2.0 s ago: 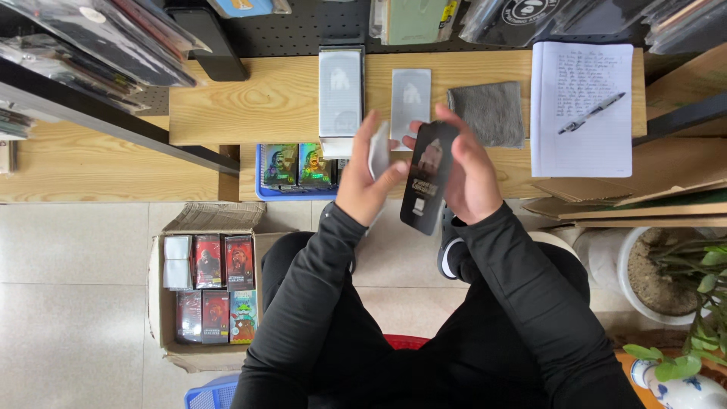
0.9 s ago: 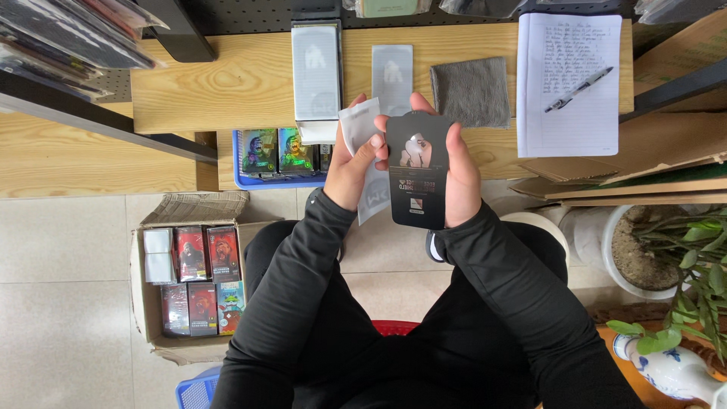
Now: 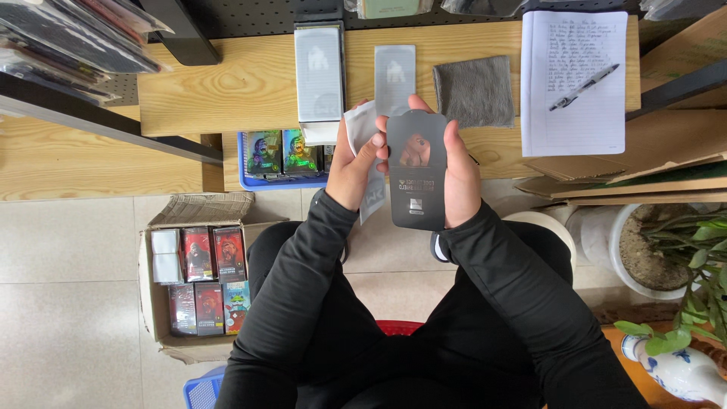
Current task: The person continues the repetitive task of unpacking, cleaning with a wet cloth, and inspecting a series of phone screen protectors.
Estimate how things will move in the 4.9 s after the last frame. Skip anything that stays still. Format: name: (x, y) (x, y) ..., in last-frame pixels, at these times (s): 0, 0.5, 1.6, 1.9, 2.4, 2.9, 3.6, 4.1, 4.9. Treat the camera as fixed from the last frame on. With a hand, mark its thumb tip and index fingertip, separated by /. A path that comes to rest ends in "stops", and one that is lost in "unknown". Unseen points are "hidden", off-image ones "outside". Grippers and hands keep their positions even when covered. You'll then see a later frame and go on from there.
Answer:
black glass screen protector with gorilla print: (418, 170) (417, 174) (369, 156) (368, 159) (368, 153) (370, 156) (405, 156) (470, 154) (454, 164)
translucent white protector sleeve: (367, 159) (359, 157) (380, 218) (379, 220) (380, 222) (379, 223) (396, 173) (395, 165) (402, 160)
left hand: (381, 142)/(366, 111) (378, 142)/(356, 106) (324, 142)/(406, 142) (324, 145)/(406, 144) (330, 139)/(399, 136) (329, 142)/(400, 145) (424, 181)/(422, 142) (396, 154)/(382, 177) (407, 169)/(406, 157)
right hand: (453, 126)/(411, 103) (443, 151)/(419, 111) (445, 130)/(444, 99) (443, 131)/(442, 100) (443, 129)/(440, 102) (434, 134)/(428, 107) (415, 158)/(430, 105) (503, 123)/(481, 83) (478, 126)/(449, 98)

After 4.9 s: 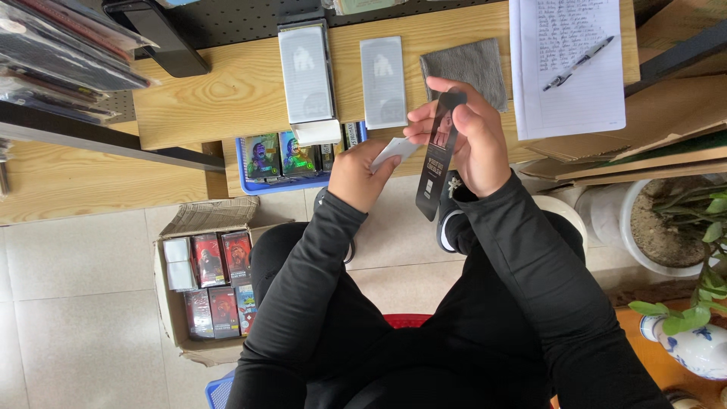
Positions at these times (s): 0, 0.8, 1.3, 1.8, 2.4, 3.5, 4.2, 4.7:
black glass screen protector with gorilla print: (440, 153) (462, 103) (456, 107) (443, 118) (401, 133) (394, 166) (345, 149) (370, 140)
translucent white protector sleeve: (393, 153) (392, 149) (390, 152) (392, 158) (391, 169) (394, 166) (345, 149) (370, 140)
left hand: (399, 162)/(396, 150) (390, 152)/(390, 152) (394, 153)/(394, 153) (400, 157)/(398, 157) (393, 152)/(389, 165) (406, 162)/(398, 154) (303, 112)/(317, 122) (356, 127)/(364, 134)
right hand: (458, 113)/(431, 87) (515, 75)/(489, 70) (498, 73)/(485, 75) (478, 82)/(484, 80) (412, 124)/(419, 87) (406, 142)/(408, 123) (357, 201)/(361, 215) (364, 173)/(367, 191)

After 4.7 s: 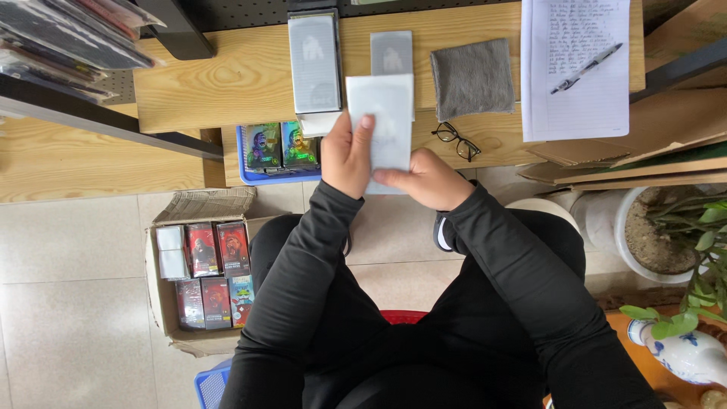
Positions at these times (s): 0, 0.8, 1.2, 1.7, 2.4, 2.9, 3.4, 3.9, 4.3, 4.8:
black glass screen protector with gorilla print: (381, 133) (415, 166) (380, 139) (342, 130) (313, 67) stops
translucent white protector sleeve: (381, 133) (415, 166) (380, 139) (342, 130) (313, 67) stops
black glass screen protector with gorilla print: (392, 57) (392, 57) (392, 57) (392, 57) (392, 57) (392, 57) (392, 57) (385, 78) (391, 93) (360, 150)
translucent white protector sleeve: (392, 57) (392, 57) (392, 57) (392, 57) (392, 57) (392, 57) (392, 57) (385, 78) (391, 93) (360, 150)
left hand: (366, 120)/(373, 127) (416, 156)/(399, 167) (370, 121)/(368, 137) (287, 98)/(298, 108) (302, 91)/(299, 72) (319, 97)/(303, 79) (344, 104)/(303, 75) (349, 111)/(313, 80) (370, 132)/(350, 116) (319, 124)/(411, 129)
right hand: (372, 166)/(373, 185) (419, 114)/(430, 143) (430, 108)/(430, 130) (366, 177)/(370, 201) (399, 140)/(395, 161) (393, 161)/(392, 163) (400, 123)/(419, 133) (411, 116)/(412, 123) (435, 129)/(435, 135) (373, 190)/(377, 203)

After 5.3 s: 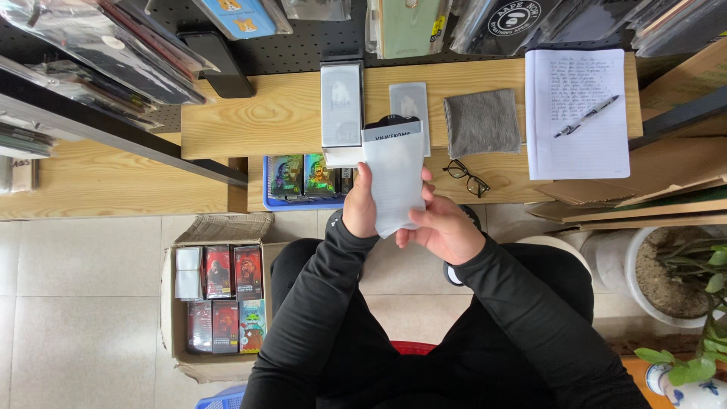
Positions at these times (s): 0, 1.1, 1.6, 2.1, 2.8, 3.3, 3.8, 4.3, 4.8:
black glass screen protector with gorilla print: (395, 168) (382, 159) (432, 189) (444, 208) (489, 168) (475, 171) (474, 171) (517, 141) (419, 212)
translucent white protector sleeve: (395, 180) (384, 182) (425, 217) (436, 236) (456, 238) (452, 243) (451, 245) (449, 243) (417, 269)
left hand: (369, 160)/(431, 171) (341, 162)/(420, 164) (395, 181)/(459, 205) (403, 188)/(469, 212) (435, 220)/(485, 237) (441, 226)/(483, 227) (446, 234)/(483, 230) (438, 220)/(485, 226) (392, 175)/(440, 176)
right hand: (406, 216)/(404, 218) (395, 223)/(391, 223) (482, 176)/(447, 139) (487, 199)/(428, 162) (548, 137)/(505, 111) (523, 138)/(482, 122) (527, 139)/(485, 121) (589, 115)/(548, 91) (447, 159)/(417, 156)

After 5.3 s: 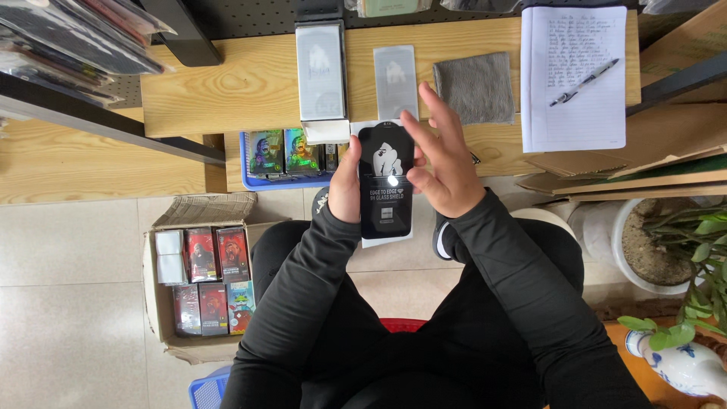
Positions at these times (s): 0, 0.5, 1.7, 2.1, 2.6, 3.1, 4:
black glass screen protector with gorilla print: (385, 181) (355, 162) (373, 172) (352, 159) (387, 186) (376, 172) (401, 192)
translucent white protector sleeve: (384, 240) (363, 223) (372, 232) (360, 102) (378, 239) (375, 234) (386, 240)
left hand: (357, 141)/(402, 133) (301, 122)/(372, 118) (340, 132)/(380, 105) (311, 127)/(351, 99) (364, 149)/(392, 130) (350, 141)/(388, 112) (385, 154)/(425, 180)
right hand: (410, 182)/(401, 121) (372, 250)/(340, 204) (392, 234)/(368, 176) (356, 264)/(328, 227) (408, 205)/(377, 162) (394, 228)/(371, 173) (418, 188)/(398, 132)

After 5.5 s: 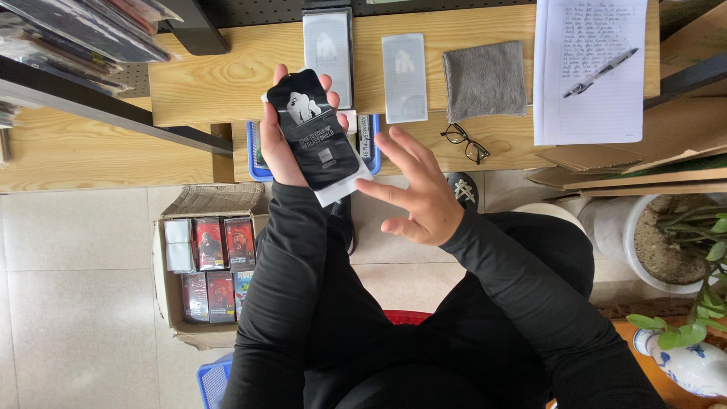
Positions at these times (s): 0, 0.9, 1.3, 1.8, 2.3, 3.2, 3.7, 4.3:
black glass screen protector with gorilla print: (314, 130) (324, 128) (340, 130) (365, 141) (385, 144) (415, 160) (445, 160) (443, 158)
translucent white protector sleeve: (340, 189) (349, 186) (347, 181) (351, 164) (378, 181) (385, 136) (363, 127) (383, 135)
left hand: (269, 109)/(283, 72) (273, 110)/(290, 76) (295, 111)/(302, 80) (351, 124)/(347, 85) (405, 159)/(400, 109) (410, 153)/(391, 98) (379, 136)/(364, 92) (402, 146)/(391, 110)
right hand: (389, 233)/(358, 189) (403, 207)/(381, 163) (387, 229)/(365, 186) (395, 226)/(367, 183) (416, 187)/(395, 143) (442, 125)/(418, 102) (493, 122)/(431, 99) (492, 121)/(435, 97)

